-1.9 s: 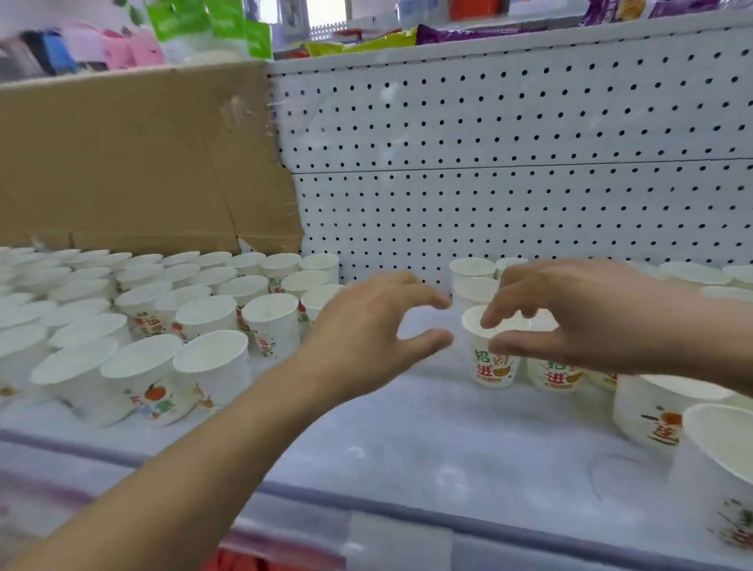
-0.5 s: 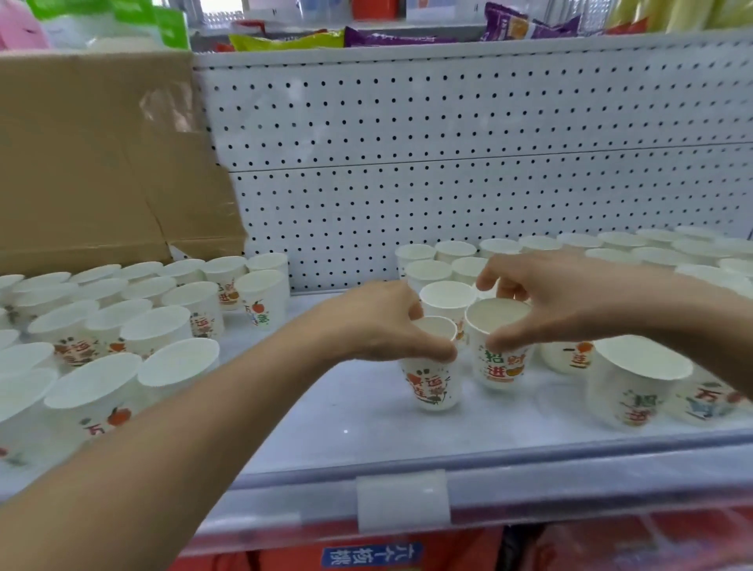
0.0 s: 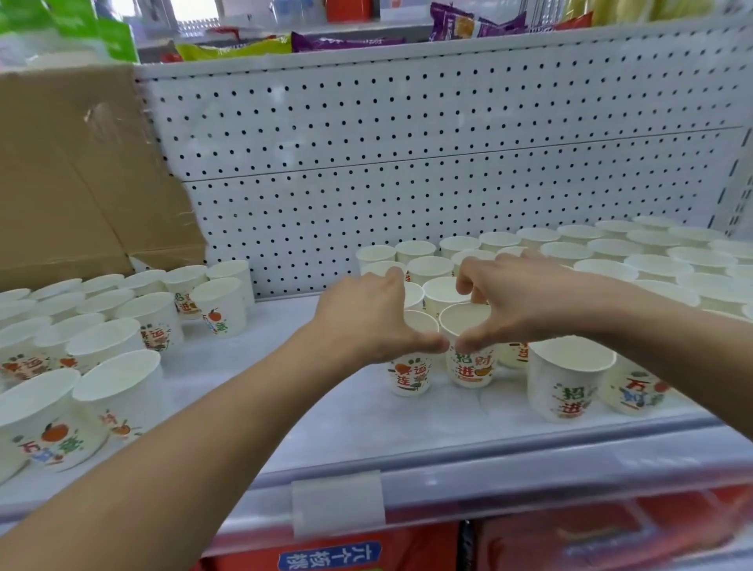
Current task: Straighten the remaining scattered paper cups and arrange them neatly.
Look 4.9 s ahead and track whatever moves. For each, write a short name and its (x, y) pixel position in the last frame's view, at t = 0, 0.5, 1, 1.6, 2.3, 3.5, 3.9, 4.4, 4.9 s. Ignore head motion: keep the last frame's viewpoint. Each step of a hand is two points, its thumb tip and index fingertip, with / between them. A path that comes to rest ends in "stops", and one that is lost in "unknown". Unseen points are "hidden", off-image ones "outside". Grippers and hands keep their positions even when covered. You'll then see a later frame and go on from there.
white paper cup with fruit print: (49, 420) (49, 420) (55, 417) (301, 390) (426, 394) hidden hidden hidden hidden
white paper cup with green and red characters: (125, 394) (125, 394) (118, 400) (375, 368) (490, 387) hidden hidden hidden hidden
white paper cup with green and red characters: (186, 290) (186, 290) (186, 290) (186, 290) (186, 290) (186, 290) (207, 287) (288, 281) (290, 276)
white paper cup with green and red characters: (232, 277) (232, 277) (232, 277) (232, 277) (232, 277) (232, 277) (257, 281) (328, 275) (330, 272)
left hand: (450, 343)/(395, 291) (392, 330)/(357, 284) outside (273, 402)/(274, 397) (435, 399)/(435, 395) (174, 282)/(184, 271) (201, 281)/(203, 279) (286, 270)/(288, 269) (279, 262)/(290, 249)
right hand: (448, 348)/(454, 289) (375, 324)/(368, 283) (85, 398)/(93, 386) (395, 379)/(399, 377) (526, 395)/(529, 393) (228, 267)/(223, 268) (255, 264)/(255, 269) (333, 263)/(332, 265) (328, 260)/(326, 253)

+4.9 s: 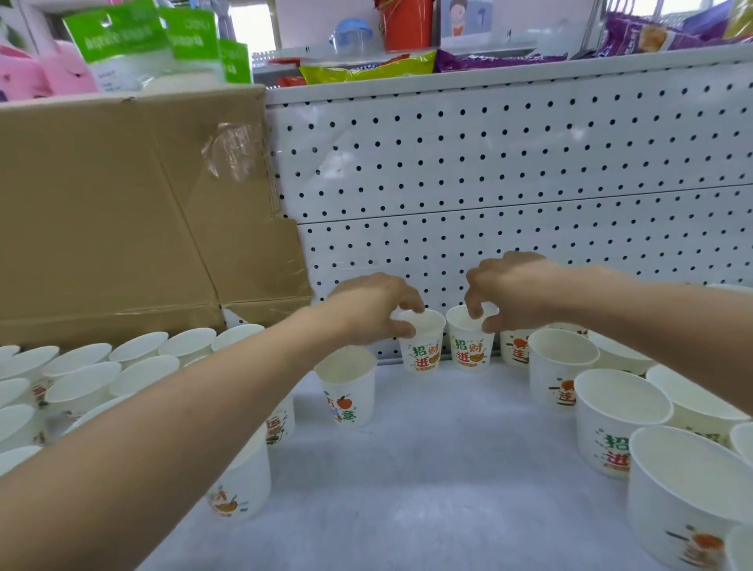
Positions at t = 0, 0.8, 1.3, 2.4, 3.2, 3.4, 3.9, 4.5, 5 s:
white paper cup with green and red characters: (471, 338) hidden hidden (473, 322) stops
white paper cup with orange print: (278, 419) (260, 403) (257, 408) (435, 380) (434, 363) stops
white paper cup with fruit print: (348, 386) (399, 397) (468, 396) (493, 375) (492, 364) stops
white paper cup with orange print: (174, 442) (174, 442) (174, 442) (174, 442) (174, 442) (177, 444) (236, 462) (441, 434) (456, 430)
white paper cup with green and red characters: (241, 480) (241, 480) (241, 480) (241, 480) (241, 480) (222, 481) (465, 469) (536, 435) (537, 437)
left hand: (416, 327)/(423, 308) (284, 415)/(300, 360) (276, 425)/(285, 373) (451, 372)/(408, 359) (155, 476)/(186, 384) (181, 458)/(195, 388) (257, 472)/(262, 399) (488, 421)/(445, 361) (500, 417)/(461, 362)
right hand: (477, 325)/(471, 315) (387, 406)/(363, 350) (441, 395)/(429, 346) (492, 374)/(496, 369) (152, 514)/(197, 406) (162, 503)/(205, 404) (459, 483)/(422, 394) (526, 441)/(494, 362) (521, 435)/(492, 353)

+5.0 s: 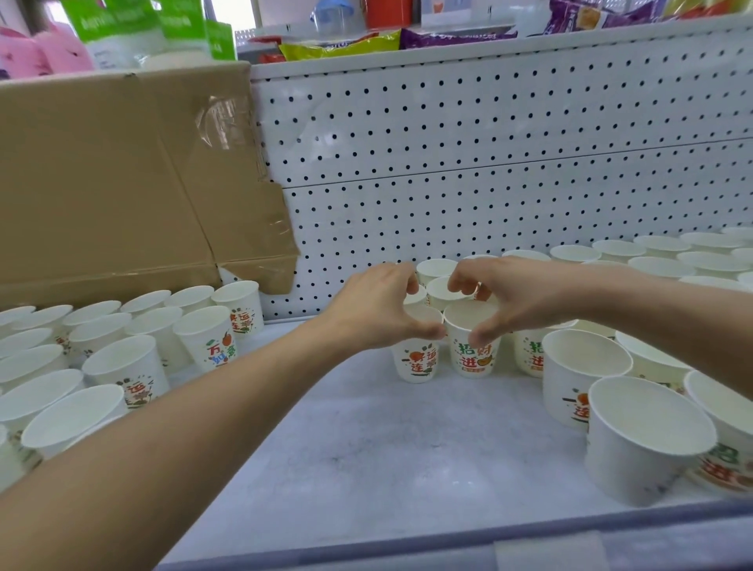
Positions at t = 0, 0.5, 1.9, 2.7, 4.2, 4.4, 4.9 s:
white paper cup with orange print: (80, 428) (80, 428) (403, 402) (422, 388) hidden hidden hidden
white paper cup with fruit print: (103, 467) (103, 467) (487, 404) (498, 388) hidden hidden hidden
left hand: (447, 329)/(418, 291) (362, 331)/(356, 295) (406, 398)/(421, 382) (441, 391)/(415, 328) (153, 307)/(158, 316) (170, 285)/(181, 283) (204, 302)/(196, 288)
right hand: (464, 343)/(445, 286) (399, 336)/(384, 309) (472, 419)/(453, 358) (517, 380)/(517, 378) (181, 349)/(186, 343) (209, 290)/(212, 286) (215, 295)/(238, 285)

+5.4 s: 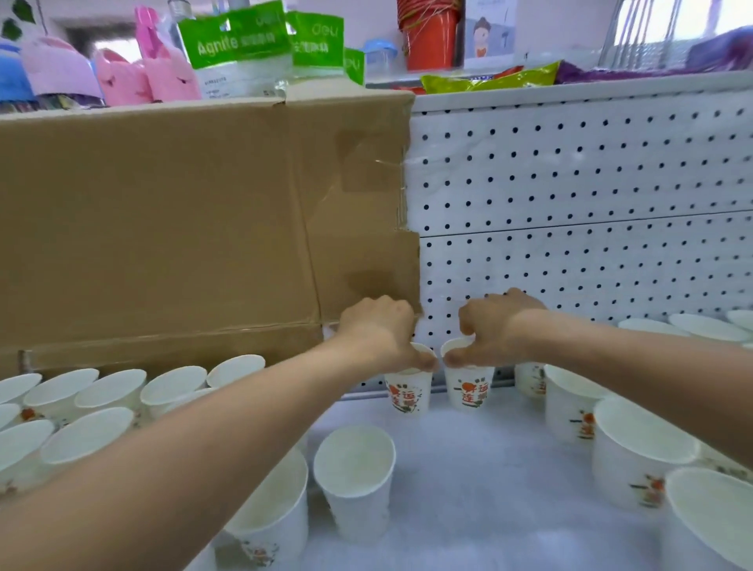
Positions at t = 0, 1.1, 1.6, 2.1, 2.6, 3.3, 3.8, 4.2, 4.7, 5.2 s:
white paper cup with orange print: (408, 380) (429, 359) stops
white paper cup with orange print: (468, 376) (483, 355) stops
white paper cup with orange print: (271, 512) (271, 512) (332, 485) (428, 456) (447, 434) (454, 421) (444, 428) stops
white paper cup with fruit print: (356, 482) (356, 491) (469, 448) (515, 432) (521, 420) (523, 417) (512, 435) stops
white paper cup with orange print: hidden hidden hidden hidden (241, 391) (241, 391) (241, 391) (249, 393) (310, 392) (312, 387)
white paper cup with green and red characters: (270, 426) (270, 426) (270, 426) (270, 426) (270, 426) (270, 426) (270, 426) (315, 392) (363, 383) (364, 380)
left hand: (439, 358)/(394, 342) (251, 554)/(313, 416) (336, 518)/(352, 421) (439, 475)/(411, 402) (488, 433)/(436, 375) (488, 409)/(438, 359) (249, 364)/(248, 366) (253, 376)/(255, 369) (277, 380)/(283, 382) (287, 371)/(300, 356)
right hand: (436, 354)/(461, 329) (338, 517)/(308, 421) (437, 450)/(423, 380) (472, 411)/(476, 356) (502, 416)/(484, 354) (485, 402)/(487, 342) (354, 373)/(345, 353) (338, 365)/(334, 369) (371, 358)/(374, 366) (355, 372)/(347, 348)

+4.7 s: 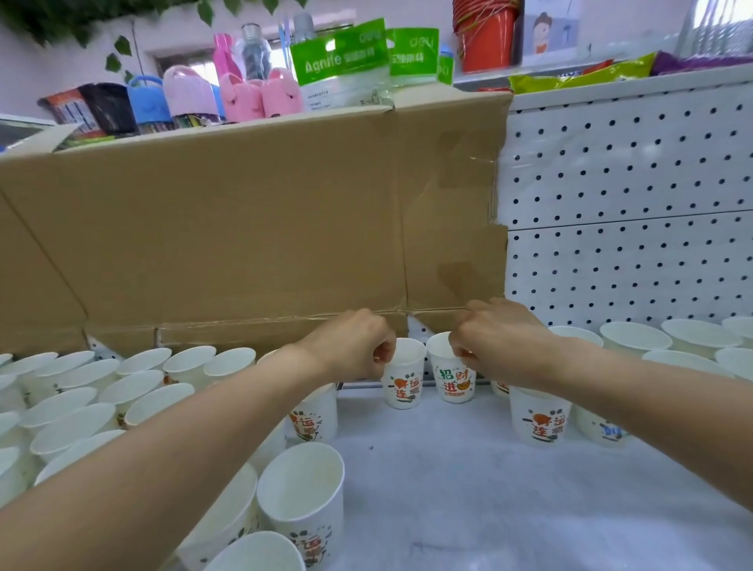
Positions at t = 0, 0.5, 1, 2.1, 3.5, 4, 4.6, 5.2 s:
white paper cup with green and red characters: (256, 554) (256, 554) (256, 554) (567, 466) (591, 447) stops
white paper cup with orange print: (304, 499) (304, 499) (304, 499) (682, 474) (674, 440) stops
white paper cup with orange print: (213, 517) (213, 517) (213, 517) (213, 517) (213, 517) (414, 569) outside outside
left hand: (373, 360)/(378, 362) (382, 353)/(392, 340) (274, 465)/(290, 418) (575, 473)/(585, 466) outside outside outside outside
right hand: (461, 344)/(463, 351) (447, 356)/(437, 334) (301, 516)/(274, 470) (728, 461)/(718, 462) outside/(223, 509) outside outside outside

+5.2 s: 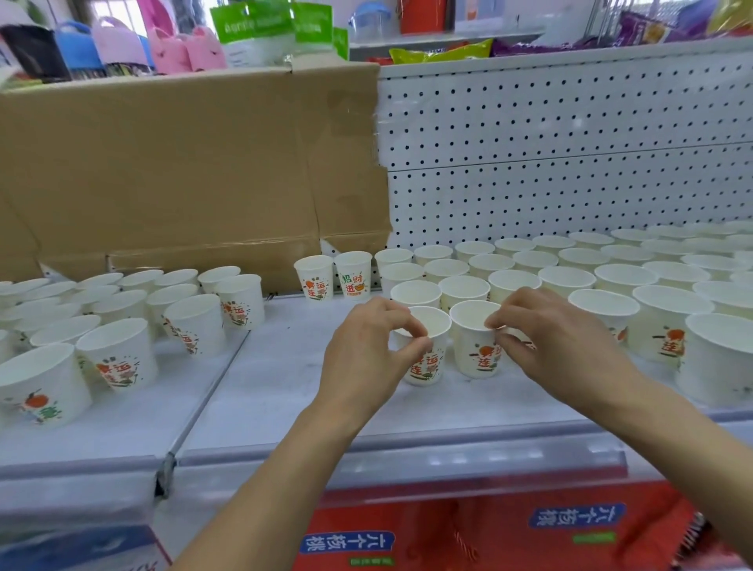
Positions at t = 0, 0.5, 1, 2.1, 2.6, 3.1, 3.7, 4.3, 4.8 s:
white paper cup with orange print: (476, 338) (482, 323) stops
white paper cup with fruit print: (45, 385) (45, 385) (40, 386) (590, 359) (599, 370) (608, 371) hidden hidden hidden
white paper cup with orange print: (119, 353) (119, 353) (108, 357) (657, 356) (664, 367) (682, 367) hidden hidden hidden
white paper cup with orange print: (67, 333) (67, 333) (67, 333) (67, 333) (67, 333) (67, 333) (67, 333) (98, 359) (342, 377)
white paper cup with orange print: (196, 324) (196, 324) (196, 324) (196, 324) (196, 324) (196, 324) (196, 324) (192, 344) (428, 369)
left hand: (431, 338)/(428, 335) (345, 359)/(323, 304) (12, 384)/(21, 364) (596, 358)/(598, 343) (617, 359)/(612, 352) (598, 371)/(580, 325) (79, 372)/(73, 328) (88, 346)/(91, 347) (350, 367)/(351, 368)
right hand: (497, 335)/(487, 323) (363, 343)/(355, 295) (103, 349)/(94, 329) (699, 350)/(697, 347) (689, 367)/(693, 363) (647, 375)/(625, 322) (201, 353)/(183, 322) (184, 334)/(196, 334) (439, 376)/(439, 376)

